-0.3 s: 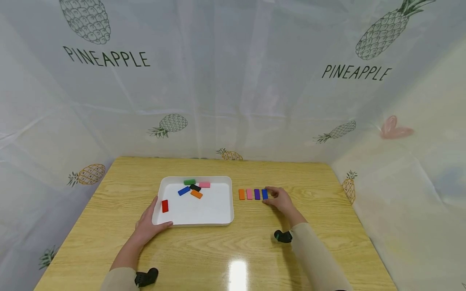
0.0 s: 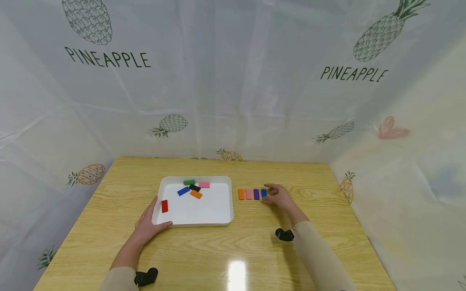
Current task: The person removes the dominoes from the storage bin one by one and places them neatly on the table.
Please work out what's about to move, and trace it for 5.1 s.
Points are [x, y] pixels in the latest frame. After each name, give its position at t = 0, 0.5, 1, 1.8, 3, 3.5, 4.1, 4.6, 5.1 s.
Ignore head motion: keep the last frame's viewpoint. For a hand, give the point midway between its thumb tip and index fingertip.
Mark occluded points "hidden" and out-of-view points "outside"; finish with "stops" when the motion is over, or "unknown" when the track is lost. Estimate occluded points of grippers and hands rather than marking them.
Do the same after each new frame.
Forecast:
black domino: [195, 188] [195, 188] [195, 188] [195, 188] [195, 193] [199, 199] [203, 205] [207, 206] [214, 207]
orange domino: [196, 194] [196, 194] [196, 194] [196, 194] [194, 198] [196, 205] [200, 213] [205, 214] [205, 214]
right hand: [265, 194] [248, 188] [222, 192] [196, 194] [192, 200] [194, 205] [200, 213] [205, 215] [213, 214]

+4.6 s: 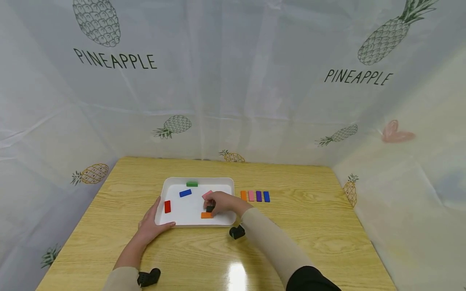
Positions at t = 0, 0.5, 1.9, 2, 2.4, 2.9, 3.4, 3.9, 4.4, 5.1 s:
black domino: [210, 207] [217, 208] [261, 194] [264, 193] [271, 194] [274, 195] [275, 195] [275, 195] [275, 196] hidden
right hand: [208, 216] [216, 215] [262, 198] [264, 197] [272, 198] [274, 200] [275, 199] [274, 199] [274, 199] [258, 194]

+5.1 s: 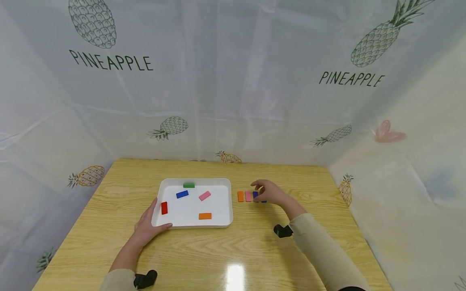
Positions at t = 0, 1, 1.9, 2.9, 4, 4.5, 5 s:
pink domino: [205, 196] [205, 196] [204, 195] [205, 195] [206, 196] [216, 196] [229, 200]
right hand: [254, 194] [216, 201] [201, 201] [203, 198] [204, 199] [215, 199] [229, 203]

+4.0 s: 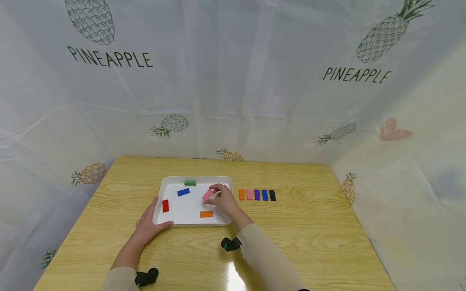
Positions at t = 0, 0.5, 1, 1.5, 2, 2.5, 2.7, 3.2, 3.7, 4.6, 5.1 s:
pink domino: [208, 195] [218, 194] [231, 199] [242, 205] stops
right hand: [206, 197] [217, 197] [231, 202] [242, 208] [242, 210] [242, 211] [242, 211] [243, 209] [228, 205] [205, 216] [204, 219]

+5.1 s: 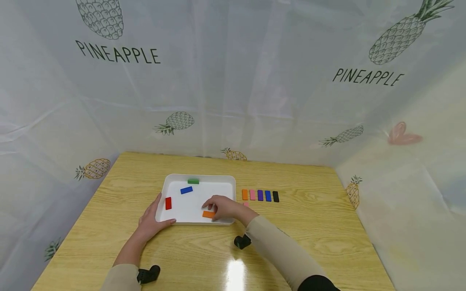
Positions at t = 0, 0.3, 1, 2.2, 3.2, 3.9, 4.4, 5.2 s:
orange domino: [208, 214] [209, 215] [209, 212] [236, 204] [254, 207] stops
right hand: [207, 218] [208, 219] [207, 216] [235, 208] [253, 210] [254, 212] [254, 212] [227, 204]

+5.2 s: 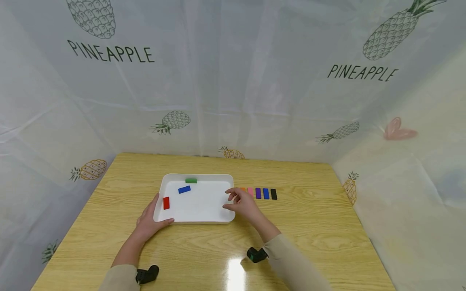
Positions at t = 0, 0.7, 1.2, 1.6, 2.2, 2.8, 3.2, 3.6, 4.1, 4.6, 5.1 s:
blue domino: [184, 189] [184, 189] [184, 189] [184, 189] [185, 193] [191, 198] [193, 200] [197, 199] [204, 200] [216, 203] [229, 203]
right hand: [224, 202] [199, 200] [185, 197] [180, 197] [181, 199] [186, 205] [187, 207] [192, 206] [200, 205] [213, 208] [226, 208]

